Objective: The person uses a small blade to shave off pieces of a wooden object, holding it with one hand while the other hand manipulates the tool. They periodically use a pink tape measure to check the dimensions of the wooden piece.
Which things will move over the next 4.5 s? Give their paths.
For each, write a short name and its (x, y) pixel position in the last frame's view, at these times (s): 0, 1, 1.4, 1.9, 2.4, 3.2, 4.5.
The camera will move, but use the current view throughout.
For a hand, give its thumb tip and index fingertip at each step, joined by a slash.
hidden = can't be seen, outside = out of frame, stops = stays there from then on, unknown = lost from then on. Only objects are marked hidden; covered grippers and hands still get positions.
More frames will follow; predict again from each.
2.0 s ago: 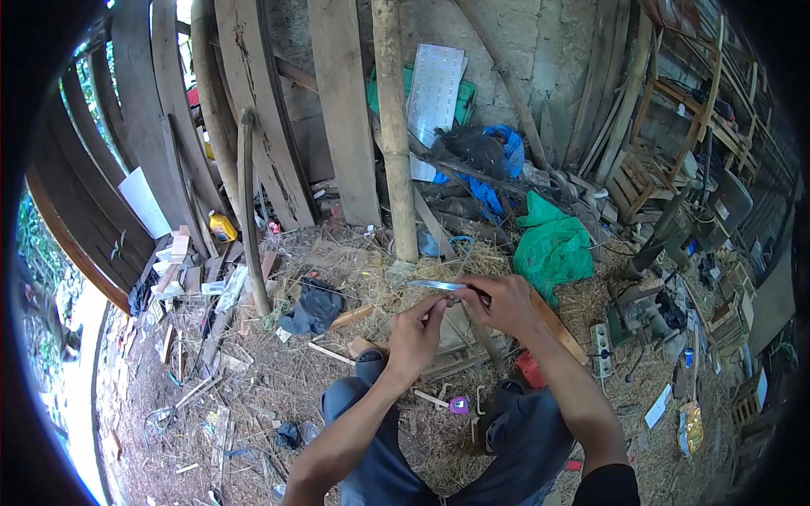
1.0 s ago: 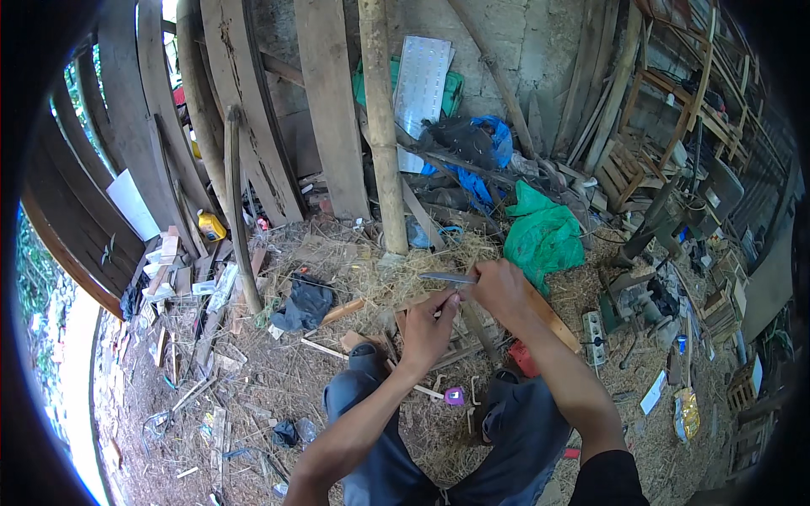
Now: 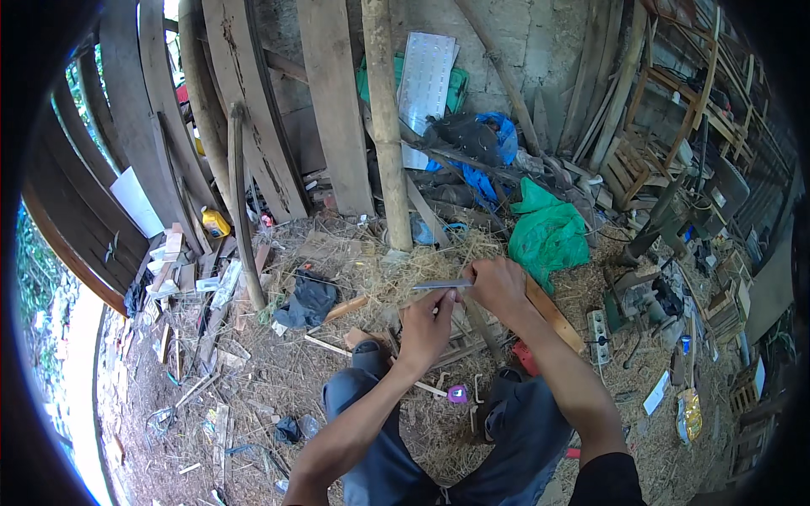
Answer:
small knife with dark handle: (453, 283) (447, 283) (454, 279) (463, 273) (484, 257) (521, 227) (458, 280)
thin wooden stick: (456, 288) (450, 290) (455, 271) (454, 283) (454, 281) (461, 274) (444, 307)
left hand: (451, 294)/(453, 298) (444, 295)/(451, 296) (448, 296)/(452, 302) (448, 287)/(457, 294) (450, 293)/(458, 304) (446, 297)/(449, 303) (427, 280)/(428, 277)
right hand: (475, 278)/(472, 276) (468, 283)/(465, 278) (499, 255)/(503, 258) (475, 264)/(479, 268) (523, 252)/(527, 258) (491, 244)/(485, 254) (457, 293)/(458, 305)

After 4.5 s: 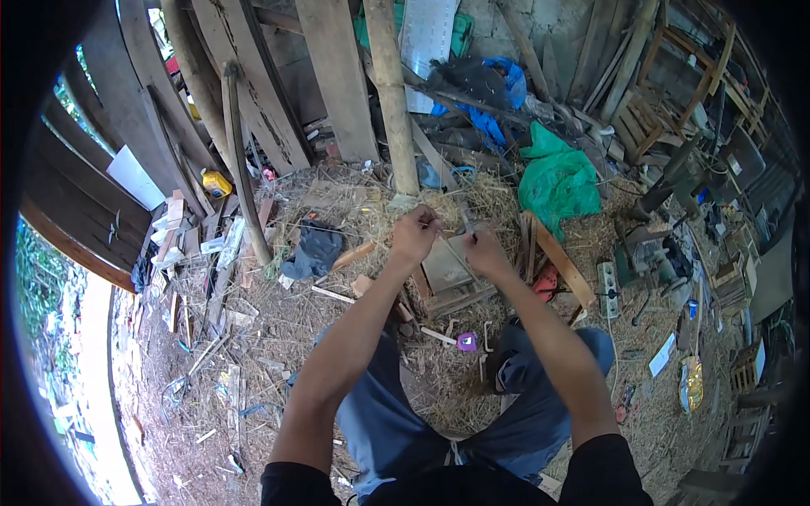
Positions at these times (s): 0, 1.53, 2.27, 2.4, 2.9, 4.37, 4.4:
small knife with dark handle: (466, 224) (447, 283) hidden hidden hidden (456, 288) (456, 287)
thin wooden stick: (452, 252) (436, 263) (438, 263) (442, 266) (440, 265) (449, 271) (449, 271)
left hand: (434, 223)/(435, 220) (434, 251)/(429, 248) (434, 252)/(429, 249) (438, 253)/(434, 249) (435, 249)/(428, 247) (439, 248)/(436, 248) (442, 248)/(438, 248)
right hand: (465, 237)/(466, 249) (445, 283)/(452, 288) (444, 284)/(451, 286) (450, 291)/(457, 292) (442, 277)/(448, 281) (452, 292)/(458, 295) (454, 293)/(461, 296)

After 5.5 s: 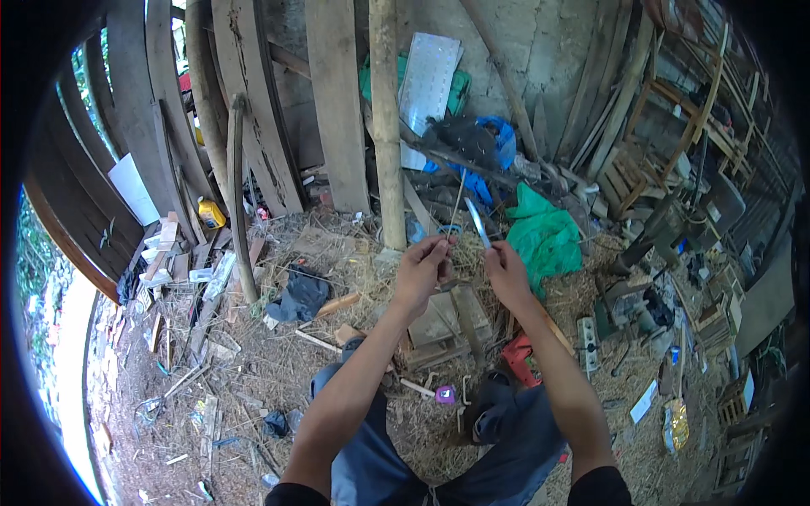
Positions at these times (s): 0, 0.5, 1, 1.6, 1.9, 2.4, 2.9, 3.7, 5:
small knife with dark handle: (481, 230) (478, 226) (493, 250) (519, 229) (568, 228) (479, 271) (539, 237) (462, 257) hidden
thin wooden stick: (456, 211) (472, 219) (481, 236) (484, 258) (497, 260) (419, 226) (497, 274) (464, 270) (455, 257)
left hand: (446, 243)/(454, 240) (450, 259)/(461, 250) (455, 272)/(463, 264) (469, 269)/(472, 271) (465, 272)/(464, 272) (416, 223)/(427, 223) (482, 284)/(485, 287) (458, 271)/(470, 273) (438, 259)/(443, 264)
right hand: (489, 250)/(489, 253) (490, 248)/(493, 242) (493, 256)/(495, 249) (502, 244)/(496, 251) (537, 239)/(536, 246) (470, 285)/(473, 289) (513, 256)/(508, 263) (468, 265)/(482, 263) (510, 252)/(509, 254)

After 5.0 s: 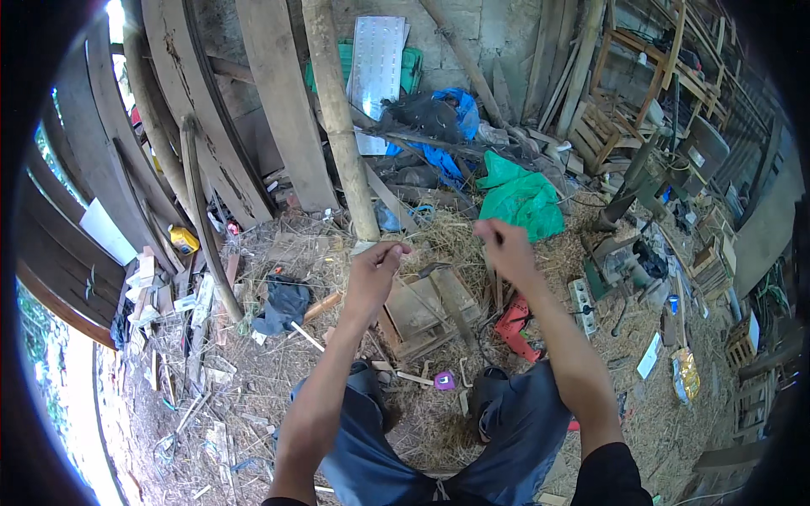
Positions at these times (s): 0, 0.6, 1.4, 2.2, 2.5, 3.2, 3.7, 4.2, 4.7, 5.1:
small knife with dark handle: hidden (508, 212) (468, 217) (450, 230) (452, 223) (477, 197) (479, 197) (461, 229) (449, 237) (441, 244)
thin wooden stick: (419, 243) (420, 255) (424, 253) (435, 251) (440, 246) (386, 249) (421, 232) (434, 252) (441, 252) (431, 257)
left hand: (401, 249)/(408, 253) (411, 253)/(418, 257) (413, 258)/(420, 264) (420, 257)/(424, 263) (420, 252)/(422, 256) (397, 248)/(402, 253) (413, 247)/(413, 248) (424, 261)/(426, 262) (435, 269)/(434, 263) (419, 264)/(418, 257)
right hand: (479, 227)/(479, 230) (516, 220)/(515, 232) (471, 223)/(472, 223) (458, 234)/(465, 233) (460, 227)/(468, 230) (478, 216)/(480, 217) (455, 215)/(450, 223) (466, 232)/(470, 244) (477, 234)/(484, 238) (449, 253)/(453, 251)

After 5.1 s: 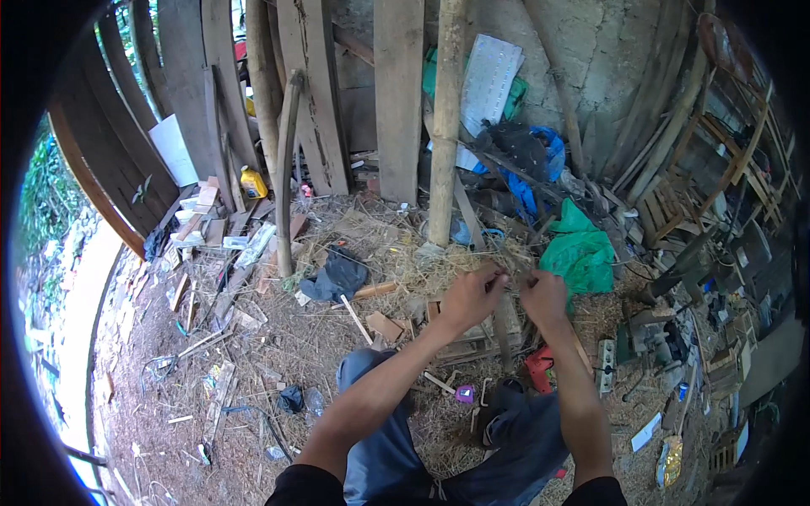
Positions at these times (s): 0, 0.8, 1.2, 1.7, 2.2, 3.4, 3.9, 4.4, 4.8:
small knife with dark handle: (520, 268) (535, 250) (513, 271) (509, 277) (558, 259) hidden (529, 257) (523, 259) (512, 275)
thin wooden stick: (514, 277) (489, 279) (510, 279) (505, 283) (490, 298) (500, 306) (516, 273) (516, 267) (511, 283)
left hand: (502, 279)/(502, 273) (472, 277)/(471, 272) (506, 283)/(506, 279) (499, 288)/(499, 281) (476, 284)/(479, 284) (490, 308)/(492, 319) (503, 258)/(507, 264) (507, 275)/(508, 284) (501, 293)/(502, 298)
right hand: (525, 278)/(527, 278) (536, 258)/(544, 271) (514, 282)/(518, 283) (523, 284)/(528, 288) (559, 271)/(563, 283) (544, 277)/(542, 274) (536, 261)/(533, 259) (543, 267)/(540, 260) (531, 289)/(529, 281)

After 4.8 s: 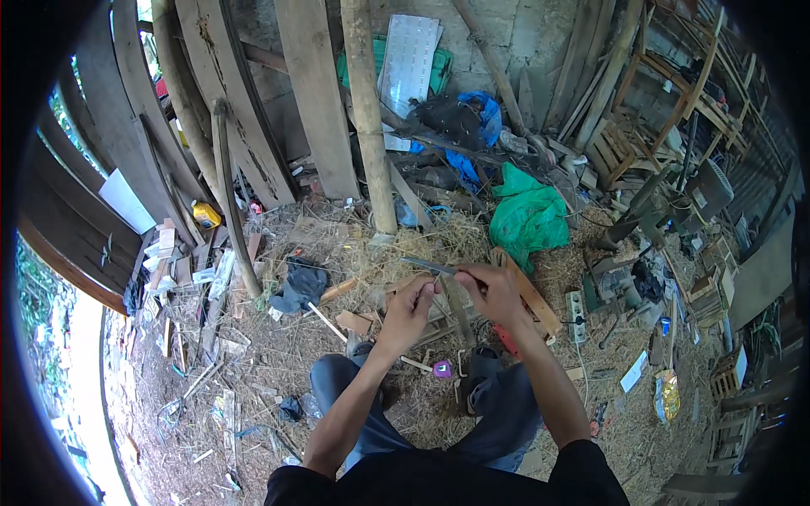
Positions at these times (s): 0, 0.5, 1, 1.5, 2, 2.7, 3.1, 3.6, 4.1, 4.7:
small knife with dark handle: (442, 268) (463, 274) (462, 276) (460, 278) (458, 281) (445, 291) (443, 291) (450, 287) (482, 274) (526, 252)
thin wooden stick: (440, 277) (436, 284) (438, 287) (442, 300) (437, 289) (435, 304) (436, 310) (440, 302) (432, 307) (408, 327)
left hand: (431, 289)/(435, 292) (428, 292)/(433, 294) (427, 295)/(432, 302) (430, 304)/(431, 307) (429, 297)/(432, 307) (427, 311)/(434, 316) (428, 321)/(431, 318) (430, 314)/(430, 308) (423, 316)/(423, 313) (407, 311)/(406, 309)
right hand: (461, 278)/(460, 270) (475, 273)/(472, 270) (498, 271)/(493, 268) (518, 266)/(516, 263) (466, 282)/(467, 273) (464, 299)/(462, 294) (460, 301)/(460, 292) (465, 297)/(465, 291) (484, 278)/(489, 274) (526, 259)/(523, 259)

